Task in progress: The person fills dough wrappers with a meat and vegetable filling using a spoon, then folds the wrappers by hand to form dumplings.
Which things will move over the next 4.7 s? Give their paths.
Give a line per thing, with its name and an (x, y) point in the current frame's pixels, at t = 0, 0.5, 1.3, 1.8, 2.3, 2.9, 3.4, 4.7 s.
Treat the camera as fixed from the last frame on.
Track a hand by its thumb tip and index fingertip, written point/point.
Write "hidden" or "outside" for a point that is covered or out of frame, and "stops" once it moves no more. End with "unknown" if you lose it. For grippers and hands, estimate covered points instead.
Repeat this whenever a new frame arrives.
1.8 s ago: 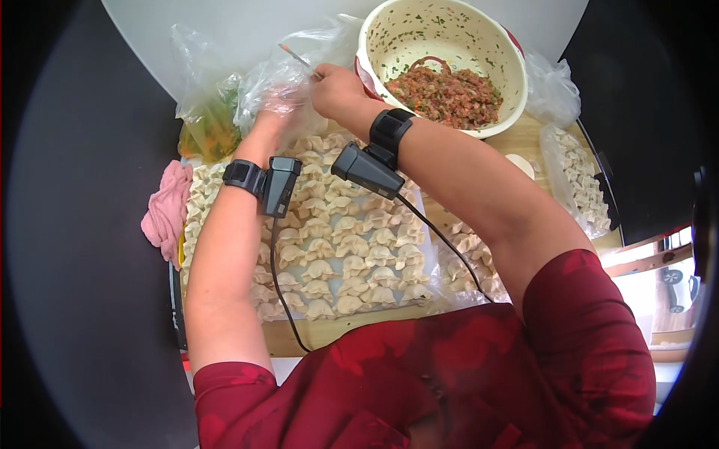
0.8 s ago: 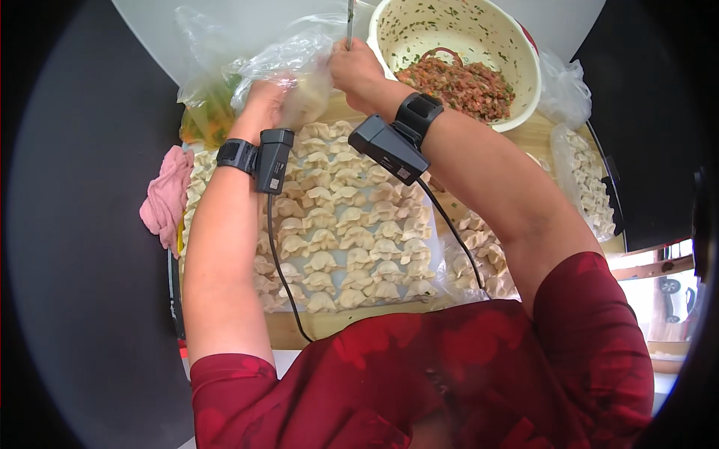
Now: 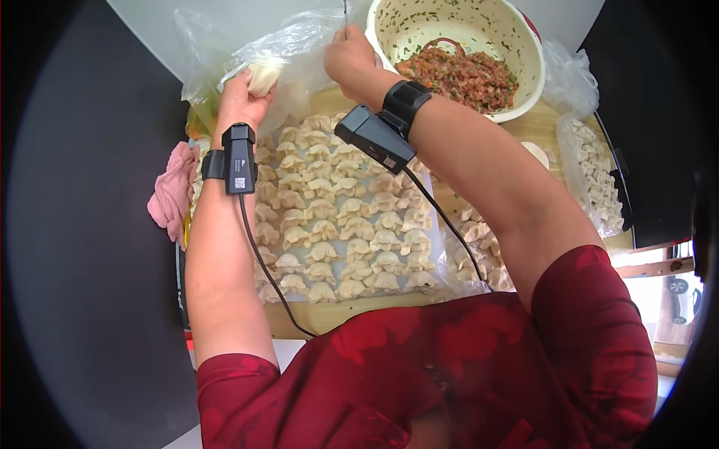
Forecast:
flat metal filling spoon: (346, 17) (474, 76) (614, 229) (574, 273) (593, 266) (598, 268) (606, 199) (554, 144)
clear plastic wrapper bag: (290, 62) (307, 75) (294, 79) stops
stack of round dough wrappers: (264, 76) (238, 99) (456, 180) (506, 220) (540, 251) (551, 257) (545, 246) (545, 246)
clear plastic sheet: (472, 260) (472, 260) (472, 260) (519, 258) (523, 264) (525, 267) (517, 250) (517, 250)
left hand: (251, 68)/(252, 63) (232, 79)/(238, 69) (507, 181)/(497, 156) (551, 220)/(545, 201) (572, 253)/(572, 236) (575, 255)/(576, 241) (453, 190)/(450, 183) (443, 184)/(441, 178)
right hand: (329, 43)/(333, 46) (375, 11)/(365, 18) (594, 242)/(589, 244) (574, 284)/(576, 276) (591, 287)/(585, 278) (589, 289)/(586, 281) (593, 217)/(587, 214) (551, 163)/(551, 161)

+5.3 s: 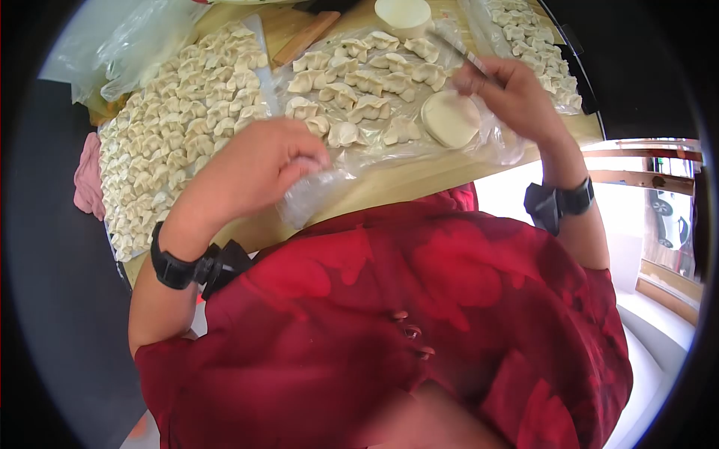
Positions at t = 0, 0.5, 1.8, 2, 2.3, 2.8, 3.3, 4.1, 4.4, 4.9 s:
flat metal filling spoon: (464, 58) (459, 155) (436, 0) outside outside (140, 4) (145, 30) (133, 3) (124, 5) (141, 3)
clear plastic wrapper bag: (146, 43) (146, 43) (146, 43) (139, 49) (160, 32) (161, 34) (155, 24) (139, 31) (135, 35) (131, 36)
stack of round dough wrappers: hidden hidden hidden hidden hidden hidden hidden hidden (150, 62) (126, 64)
clear plastic sheet: (376, 123) (370, 127) (312, 109) stops
left hand: (296, 154)/(311, 149) (290, 216)/(301, 215) (191, 42)/(191, 48) (101, 62)/(106, 59) (141, 58)/(147, 48) (178, 28)/(177, 14) (174, 37)/(174, 29) (153, 35)/(161, 38) (139, 42)/(152, 39) (115, 58)/(123, 52)
right hand: (463, 76)/(460, 80) (465, 167)/(457, 166) (445, 12)/(450, 13) (459, 4)/(463, 13) outside (140, 44)/(162, 39) (141, 58)/(171, 44) (131, 25)/(131, 24) (125, 26)/(123, 25) (152, 15)/(163, 2)

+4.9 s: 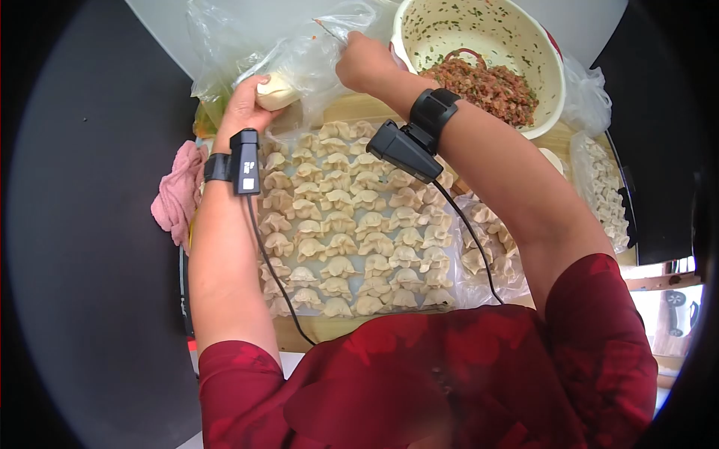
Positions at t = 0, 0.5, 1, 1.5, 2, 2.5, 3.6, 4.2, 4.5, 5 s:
flat metal filling spoon: (331, 33) (363, 19) (428, 73) (503, 167) (554, 269) (544, 281) (545, 268) (555, 218) (419, 79) (344, 62)
clear plastic wrapper bag: (306, 65) (301, 74) (324, 81) (347, 85) (347, 85) (347, 85) (347, 85) (342, 64) (336, 81) (318, 82)
stack of round dough wrappers: (276, 91) (231, 108) (218, 105) (428, 235) (478, 300) (481, 295) (492, 280) stops
left hand: (268, 75)/(273, 73) (218, 96)/(222, 95) (203, 84)/(212, 81) (468, 245)/(467, 199) (511, 303)/(512, 284) (500, 312)/(506, 274) (486, 297)/(508, 256) (342, 100)/(354, 85) (331, 120)/(336, 113) (297, 87)/(302, 84)
right hand: (344, 59)/(353, 50) (352, 67)/(365, 52) (409, 88)/(378, 69) (512, 180)/(515, 187) (552, 285)/(540, 292) (547, 299)/(532, 305) (545, 285)/(528, 285) (550, 246)/(534, 264) (425, 115)/(399, 116) (335, 94)/(350, 91)

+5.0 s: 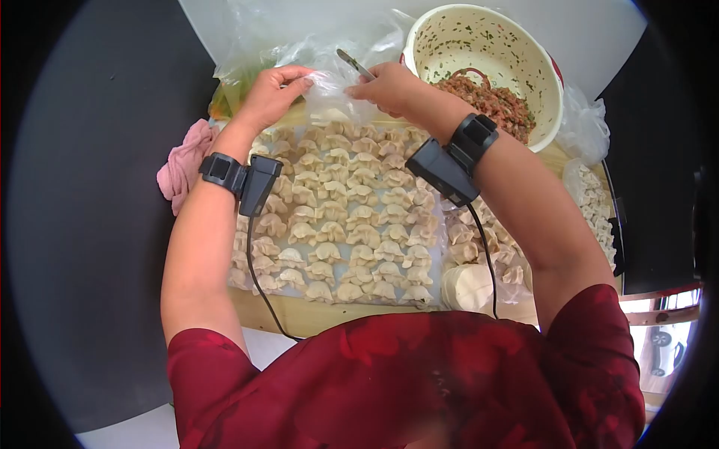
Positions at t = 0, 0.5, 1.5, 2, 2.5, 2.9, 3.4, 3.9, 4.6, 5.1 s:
flat metal filling spoon: (357, 66) (401, 22) (420, 22) (380, 37) (362, 63) (361, 48) (364, 33) (425, 25) (408, 19) (392, 13)
clear plastic wrapper bag: (331, 81) (339, 76) (356, 60) (342, 73) (322, 78) (326, 78) (346, 83) (355, 63) (364, 56) (353, 62)
thin stack of round dough wrappers: (352, 115) (352, 115) (352, 115) (352, 115) (352, 115) (352, 115) (352, 115) hidden hidden (377, 101)
left hand: (312, 82)/(317, 80) (297, 85)/(299, 84) (344, 109)/(346, 97) (313, 59)/(312, 56) (233, 68)/(234, 67) (282, 49)/(285, 44) (352, 91)/(358, 66) (327, 68)/(334, 55) (356, 111)/(362, 99) (364, 94)/(367, 90)
right hand: (345, 93)/(359, 93) (383, 36)/(374, 50) (402, 29)/(392, 26) (358, 63)/(374, 69) (350, 95)/(364, 92) (327, 60)/(346, 84) (343, 65)/(345, 58) (417, 40)/(403, 26) (419, 19)/(417, 14) (370, 9)/(354, 9)

